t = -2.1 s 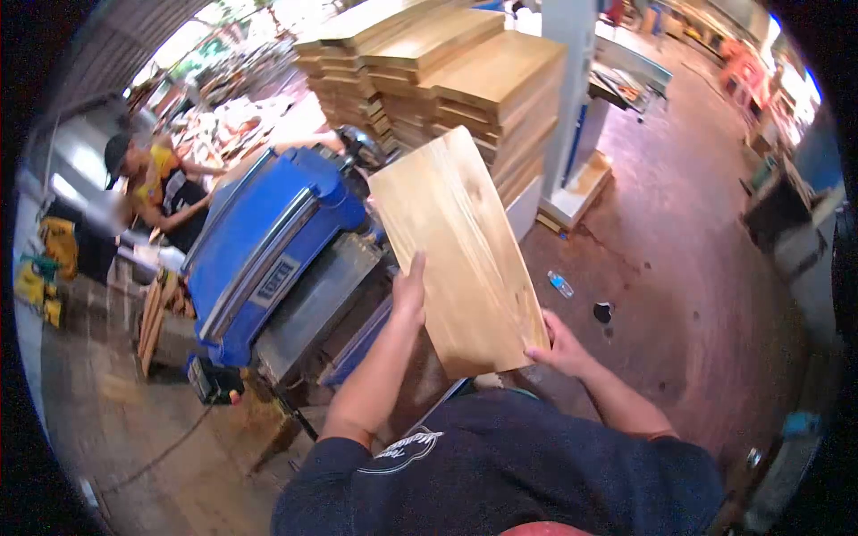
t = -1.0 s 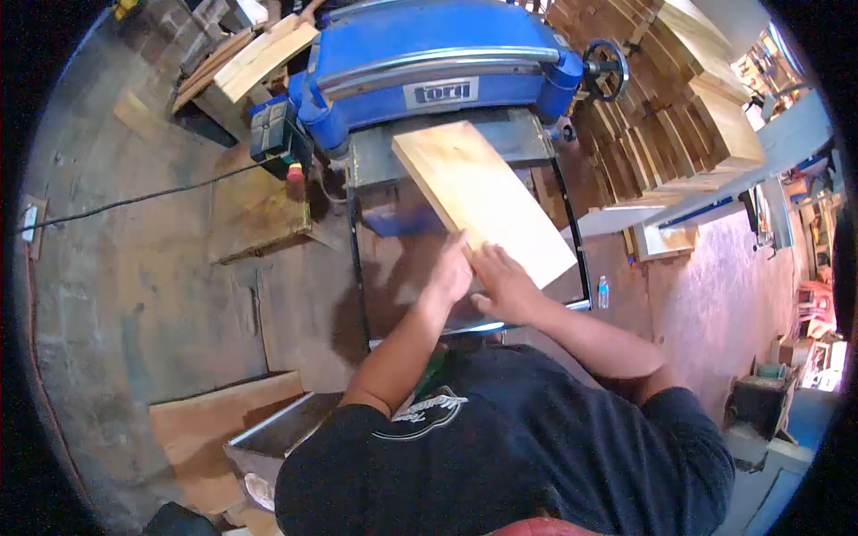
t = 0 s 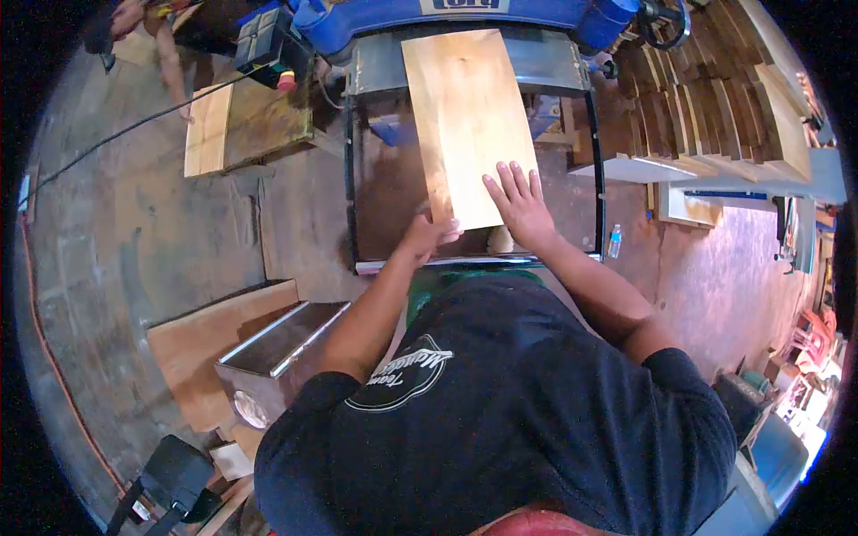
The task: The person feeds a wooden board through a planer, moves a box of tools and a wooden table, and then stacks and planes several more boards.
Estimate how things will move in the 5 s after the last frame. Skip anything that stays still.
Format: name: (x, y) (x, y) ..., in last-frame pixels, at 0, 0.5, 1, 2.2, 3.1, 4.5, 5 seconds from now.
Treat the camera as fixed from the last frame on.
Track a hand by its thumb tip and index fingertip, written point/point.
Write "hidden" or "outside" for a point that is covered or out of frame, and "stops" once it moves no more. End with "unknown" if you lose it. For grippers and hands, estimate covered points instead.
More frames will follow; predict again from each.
pale wooden board with a knot: (469, 127) (475, 152) (486, 174) (555, 137) (536, 158) (468, 74) (474, 60)
left hand: (455, 221)/(455, 216) (437, 127)/(445, 129) (438, 93)/(440, 98) (590, 266)/(612, 216) (557, 82)/(539, 51) (468, 126)/(464, 110) (464, 105)/(459, 102)
right hand: (511, 205)/(490, 177) (512, 238)/(493, 208) (520, 262)/(505, 235) (520, 248)/(522, 231) (520, 261)/(518, 248) (445, 141)/(428, 140) (545, 162)/(541, 165)

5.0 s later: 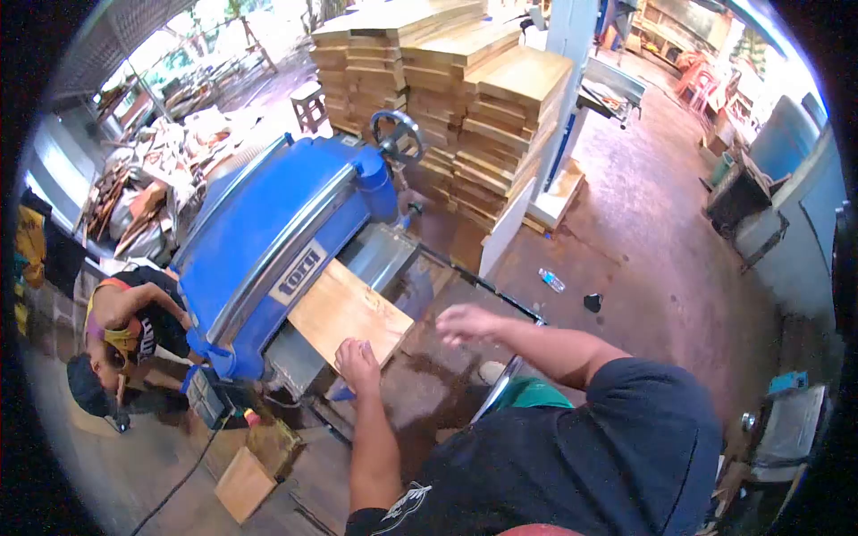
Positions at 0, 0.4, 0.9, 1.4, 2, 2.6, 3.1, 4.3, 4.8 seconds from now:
pale wooden board with a knot: (342, 308) (338, 305) (317, 310) (317, 310) (317, 310) (317, 310) (317, 310) hidden hidden
golden wooden board with a notched end: (523, 74) (523, 74) (542, 77) (548, 183) (447, 257) (400, 359) (416, 352) (390, 371) (387, 361)
left hand: (365, 345)/(361, 345) (355, 328)/(350, 334) (455, 236)/(451, 238) (542, 157)/(543, 162) (373, 199)/(359, 191) (394, 402)/(390, 393) (447, 410)/(446, 409) (400, 344)/(425, 323) (395, 434)/(411, 408)
right hand: (440, 326)/(440, 330) (530, 96)/(545, 81) (583, 88)/(574, 94) (601, 220)/(588, 219) (527, 305)/(519, 284) (458, 374)/(460, 373) (460, 350)/(464, 354) (471, 406)/(431, 395) unknown

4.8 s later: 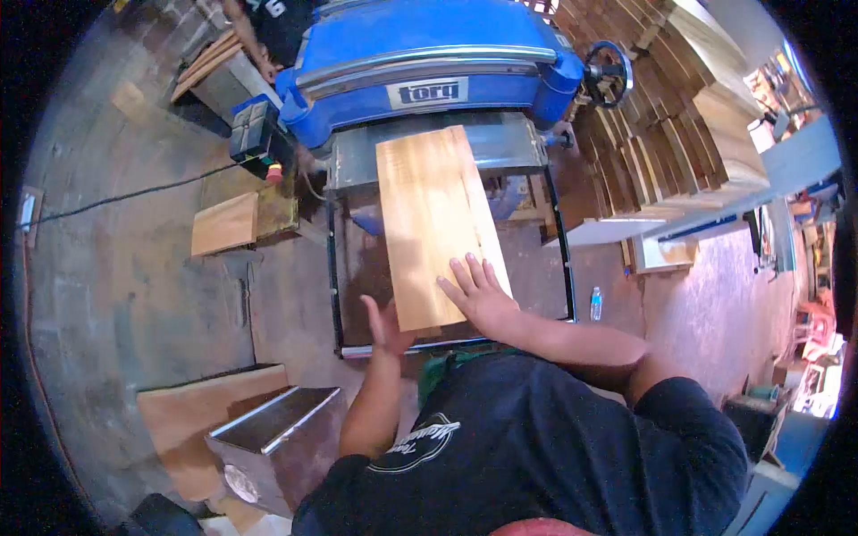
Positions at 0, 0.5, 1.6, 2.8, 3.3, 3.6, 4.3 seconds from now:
golden wooden board with a notched end: (437, 225) (444, 188) (456, 148) (454, 132) stops
wooden board with dark streaks: (731, 141) (731, 141) (731, 141) (655, 236) (643, 215) (609, 211) (561, 209)
left hand: (381, 290)/(415, 282) (422, 247)/(407, 232) (441, 182)/(442, 177) (675, 214)/(666, 214) (697, 190)/(687, 158) (663, 94)/(640, 78) (532, 291)/(518, 261)

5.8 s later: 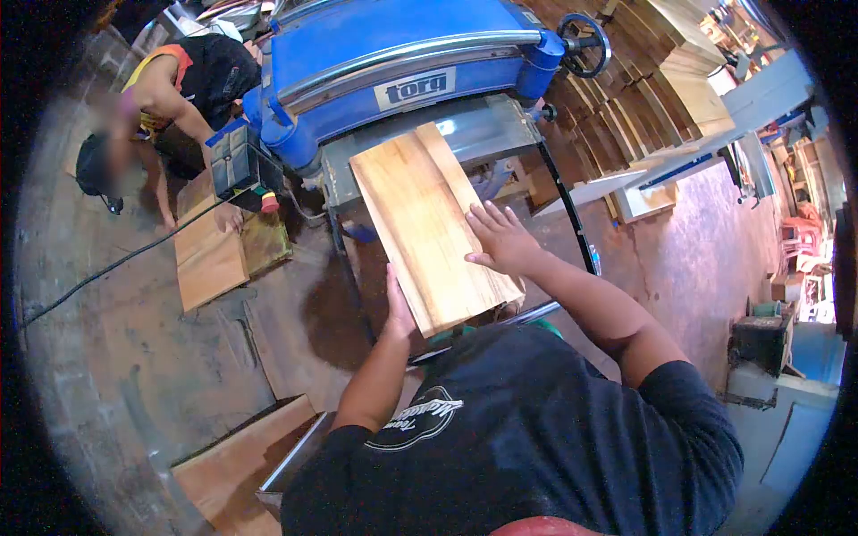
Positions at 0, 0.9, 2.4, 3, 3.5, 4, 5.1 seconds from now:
wooden board with dark streaks: (429, 225) (439, 159) (502, 126) (502, 126) (502, 126) hidden hidden
yellowish knotted board with an offset edge strip: (700, 100) (700, 100) (710, 115) (697, 166) (636, 162) (489, 189) (435, 204)
left hand: (388, 263)/(426, 251) (473, 212)/(470, 203) (605, 235)/(603, 220) (662, 148)/(655, 155) (616, 154)/(611, 157) (549, 155)/(577, 159) (459, 183)/(496, 188)
right hand: (471, 260)/(474, 215) (501, 190)/(489, 205) (715, 151)/(730, 150) (716, 224)/(711, 207) (713, 244)/(691, 208) (536, 137)/(515, 62) (437, 117)/(440, 30)

